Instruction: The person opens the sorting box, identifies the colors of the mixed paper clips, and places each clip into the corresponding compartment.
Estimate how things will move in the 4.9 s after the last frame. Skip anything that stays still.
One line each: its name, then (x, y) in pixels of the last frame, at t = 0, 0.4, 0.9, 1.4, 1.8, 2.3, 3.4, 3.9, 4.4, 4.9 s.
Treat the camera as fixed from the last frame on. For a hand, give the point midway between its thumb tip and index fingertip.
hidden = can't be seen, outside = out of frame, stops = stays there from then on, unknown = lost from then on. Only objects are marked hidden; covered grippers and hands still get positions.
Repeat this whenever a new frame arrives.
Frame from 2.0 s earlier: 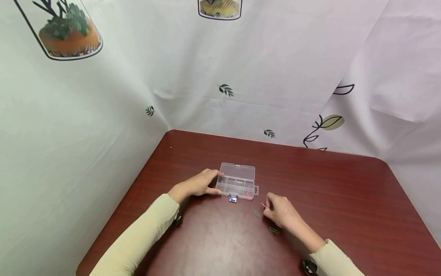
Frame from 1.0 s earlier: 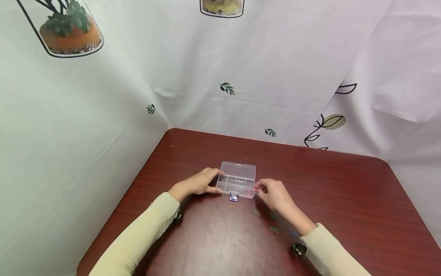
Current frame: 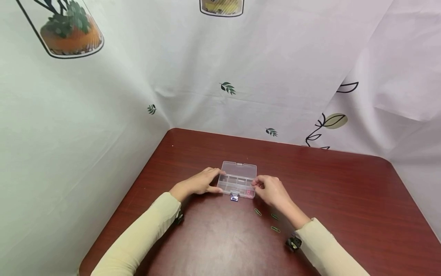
green paper clip: (258, 212) (258, 212) (258, 212) (258, 212) (258, 212) (258, 212) (257, 210) (257, 204) (253, 197) (248, 190)
right hand: (252, 189) (254, 192) (259, 198) (260, 204) (261, 209) (260, 214) (262, 217) (260, 209) (254, 200) (248, 193)

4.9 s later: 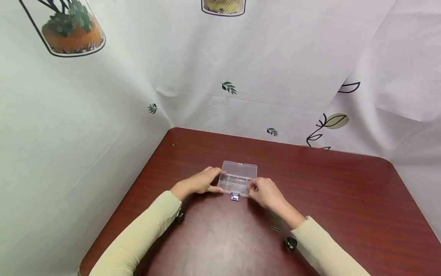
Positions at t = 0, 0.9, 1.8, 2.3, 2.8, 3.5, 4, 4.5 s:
green paper clip: (276, 216) (276, 216) (276, 216) (276, 216) (276, 216) (276, 217) (274, 213) (268, 205)
right hand: (248, 193) (245, 188) (268, 197) (273, 211) (277, 220) (279, 221) (278, 217) (270, 207)

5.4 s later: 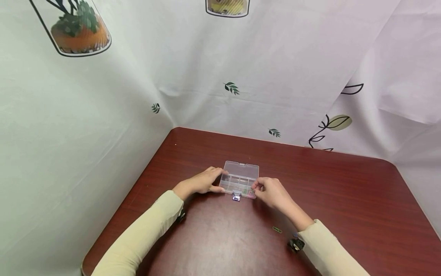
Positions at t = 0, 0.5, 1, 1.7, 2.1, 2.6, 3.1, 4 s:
right hand: (253, 192) (246, 188) (242, 187) (254, 188) (261, 193) (271, 203) (278, 214) (278, 233)

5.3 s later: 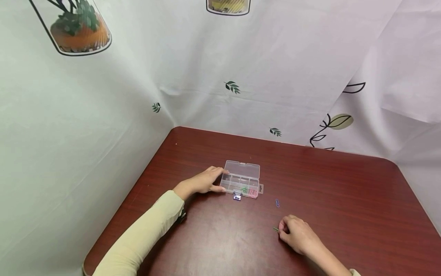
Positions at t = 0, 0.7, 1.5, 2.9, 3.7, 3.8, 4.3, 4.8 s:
green paper clip: (277, 229) (276, 220) (267, 209) (249, 189) (245, 189) stops
right hand: (280, 236) (277, 224) (269, 211) (251, 191) (244, 186) (246, 186) (257, 185) (273, 188)

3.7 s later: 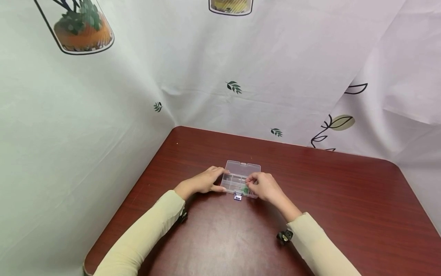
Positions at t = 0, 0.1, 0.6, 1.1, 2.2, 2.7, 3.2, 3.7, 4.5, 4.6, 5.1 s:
blue paper clip: (278, 203) (278, 203) (278, 203) (278, 203) (278, 203) (278, 203) (278, 203) (278, 204) (272, 199) (271, 197) (262, 193)
right hand: (245, 186) (246, 186) (258, 185) (274, 189) (279, 201) (278, 204) (277, 206) (279, 207) (273, 199) (271, 198) (263, 193)

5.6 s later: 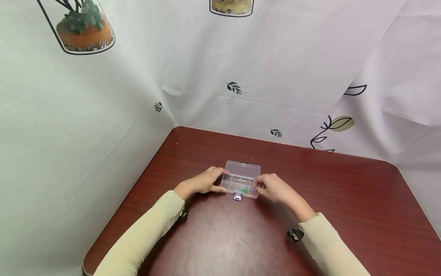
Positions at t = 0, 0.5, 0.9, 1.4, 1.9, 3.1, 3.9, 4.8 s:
blue paper clip: (254, 189) (245, 187) (238, 185) (234, 185) stops
right hand: (254, 190) (245, 187) (237, 185) (234, 182) (242, 182) (283, 200) (298, 219) (298, 228)

